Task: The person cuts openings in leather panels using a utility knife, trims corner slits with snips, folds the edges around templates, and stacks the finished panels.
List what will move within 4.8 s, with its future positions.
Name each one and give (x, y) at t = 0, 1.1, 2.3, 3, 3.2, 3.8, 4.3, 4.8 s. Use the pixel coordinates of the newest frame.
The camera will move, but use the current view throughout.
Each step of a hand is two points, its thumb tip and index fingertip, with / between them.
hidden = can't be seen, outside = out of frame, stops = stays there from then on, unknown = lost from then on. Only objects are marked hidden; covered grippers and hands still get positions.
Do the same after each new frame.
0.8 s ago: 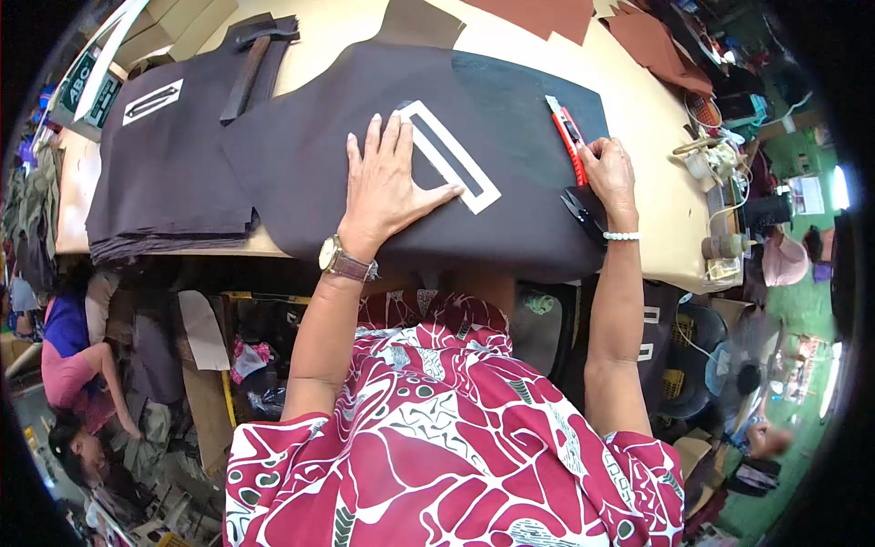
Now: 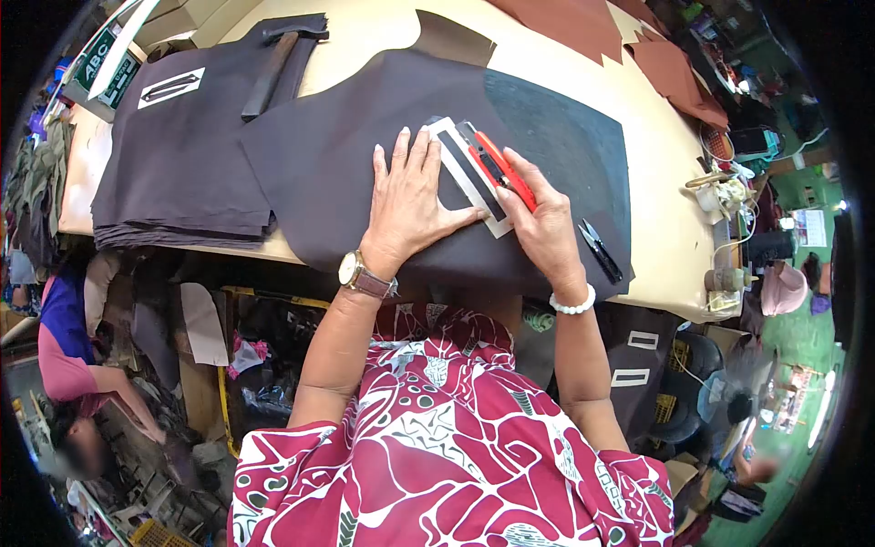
red utility knife: (498, 164) (468, 160) (516, 210) (607, 170) (607, 165) (609, 178) stops
black thread snips: (600, 252) (600, 252) (600, 252) (600, 252) (600, 252) (600, 228) (554, 225) (495, 222)
dark brown leather panel with white rectangular template: (417, 185) (417, 185) (417, 185) (417, 185) (432, 178) (422, 178) (422, 203) (439, 193)
right hand: (503, 187)/(509, 153) (494, 188)/(480, 146) (553, 238)/(524, 197) (622, 184)/(623, 185) (620, 178)/(626, 175) (609, 231)/(613, 225) (505, 203)/(487, 195) (508, 212)/(496, 208)

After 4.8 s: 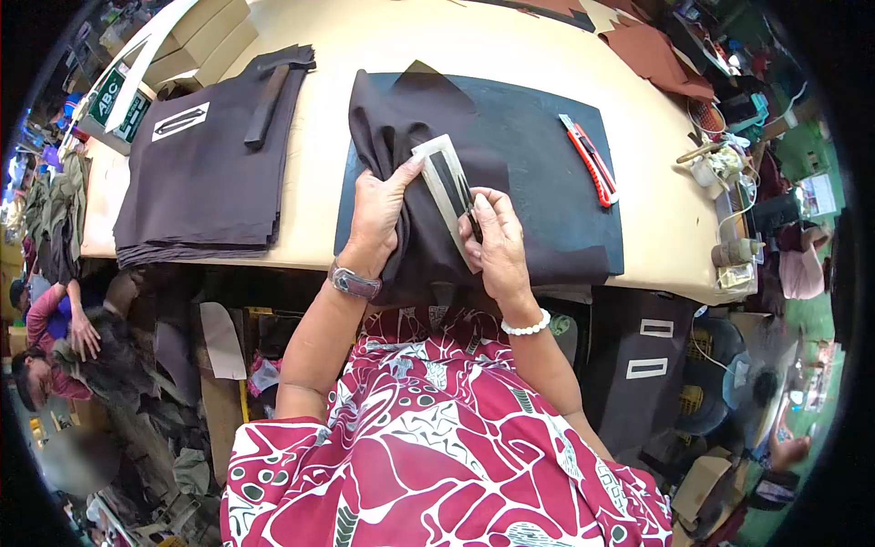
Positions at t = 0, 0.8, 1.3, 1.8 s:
black thread snips: (469, 211) (477, 203) (474, 227) (482, 224)
dark brown leather panel with white rectangular template: (431, 198) (437, 194) (435, 189) (447, 183)
left hand: (419, 155)/(417, 156) (440, 169)/(437, 158) (442, 163)/(443, 160) (456, 187)/(462, 191)
right hand: (478, 198)/(468, 197) (483, 187)/(482, 191) (489, 212)/(483, 216) (499, 214)/(491, 218)

